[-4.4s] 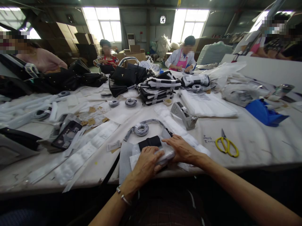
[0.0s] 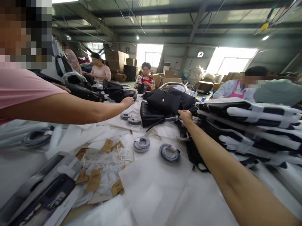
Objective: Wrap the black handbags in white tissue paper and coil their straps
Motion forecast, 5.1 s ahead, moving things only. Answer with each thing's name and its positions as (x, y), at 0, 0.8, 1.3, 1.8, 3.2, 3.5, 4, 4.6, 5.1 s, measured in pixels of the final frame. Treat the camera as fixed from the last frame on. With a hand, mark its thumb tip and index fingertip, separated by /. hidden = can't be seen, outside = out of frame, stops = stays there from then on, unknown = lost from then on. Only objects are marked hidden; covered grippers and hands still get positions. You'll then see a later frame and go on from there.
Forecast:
black handbag with gold clasp: (168, 102) (160, 100) (160, 99) (193, 140) hidden hidden hidden hidden hidden

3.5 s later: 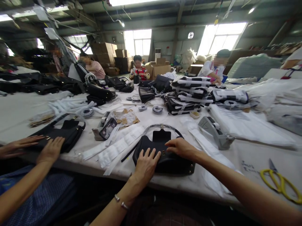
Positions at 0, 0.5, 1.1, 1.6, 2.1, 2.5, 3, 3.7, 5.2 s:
white tissue sheet: (152, 120) (152, 120) (152, 120) (152, 120) (152, 120) (152, 120) (153, 121) (160, 99) (169, 149)
left hand: (154, 160)/(161, 152) (157, 162)/(162, 155) (161, 165)/(162, 156) (166, 169)/(164, 155) (160, 169)/(153, 152) (147, 163)/(148, 156) (144, 115)/(143, 116) (150, 83)/(154, 85) (154, 160)/(159, 161)
right hand: (168, 150)/(164, 148) (167, 152)/(165, 156) (175, 171)/(165, 150) (172, 168)/(165, 153) (159, 169)/(153, 154) stops

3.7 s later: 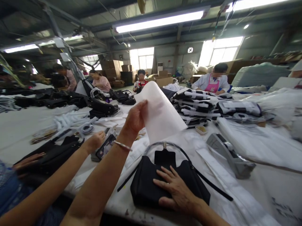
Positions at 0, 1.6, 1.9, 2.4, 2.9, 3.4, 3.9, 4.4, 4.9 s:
white tissue sheet: (160, 116) (175, 179) (167, 176) (168, 177) (168, 174) (170, 175) (171, 177) (171, 184) (172, 182)
left hand: (149, 103)/(154, 104) (155, 195)/(161, 196) (172, 225)/(174, 184) (176, 210)/(174, 188) (162, 192)/(169, 185) (160, 191)/(171, 187) (166, 213)/(170, 188) (162, 207)/(169, 195) (164, 222)/(168, 197)

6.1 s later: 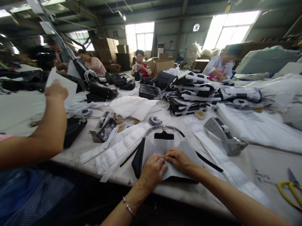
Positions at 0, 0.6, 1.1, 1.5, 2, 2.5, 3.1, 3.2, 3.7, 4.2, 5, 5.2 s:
left hand: (165, 166)/(166, 162) (166, 169)/(163, 160) (160, 164)/(162, 156) (160, 164)/(165, 162) (163, 168)/(168, 163) (165, 167)/(163, 168) (170, 172)/(165, 161) (169, 172)/(164, 160) (161, 153)/(164, 152) (162, 149)/(159, 145) (160, 146)/(158, 146) (160, 146)/(158, 146)
right hand: (165, 157)/(164, 161) (166, 160)/(166, 161) (166, 160)/(165, 161) (166, 160)/(165, 162) (164, 160)/(166, 163) (166, 162)/(167, 163) (168, 162)/(167, 165) (168, 160)/(168, 165) (164, 152)/(165, 152) (165, 148)/(164, 146) (168, 142)/(173, 132) (172, 140)/(173, 132)

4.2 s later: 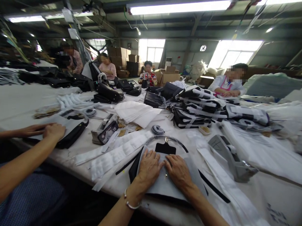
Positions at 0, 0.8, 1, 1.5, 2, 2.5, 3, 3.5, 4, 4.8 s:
black handbag with gold clasp: (167, 175) (167, 175) (167, 175) (168, 179) (168, 178) (168, 178) (168, 182) (168, 180) (166, 176) (167, 176)
left hand: (163, 162)/(161, 157) (162, 158)/(159, 158) (161, 158)/(159, 158) (150, 158)/(157, 151) (162, 171)/(167, 179) (172, 206)/(169, 186) (171, 209)/(170, 188) (170, 211)/(166, 192) (160, 196)/(166, 186) (143, 195)/(154, 176)
right hand: (167, 161)/(165, 159) (170, 155)/(176, 145) (175, 153)/(176, 144) (168, 160)/(170, 164) (168, 162)/(171, 165) (167, 163)/(170, 165) (166, 180)/(163, 180) (167, 177)/(169, 182) (165, 178)/(166, 181) (166, 171)/(171, 155)

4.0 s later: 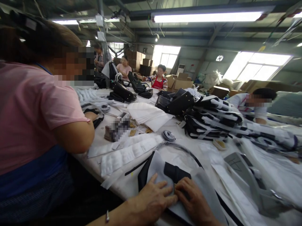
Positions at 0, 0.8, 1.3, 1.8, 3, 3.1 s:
left hand: (170, 209)/(177, 200) (150, 204)/(164, 185) (150, 193)/(160, 181) (149, 188)/(157, 179) (137, 156)/(138, 150) (138, 161)/(141, 148)
right hand: (176, 190)/(177, 194) (177, 182)/(182, 166) (173, 198)/(167, 176) (173, 209)/(170, 177) (173, 202)/(169, 178) (173, 202)/(170, 178)

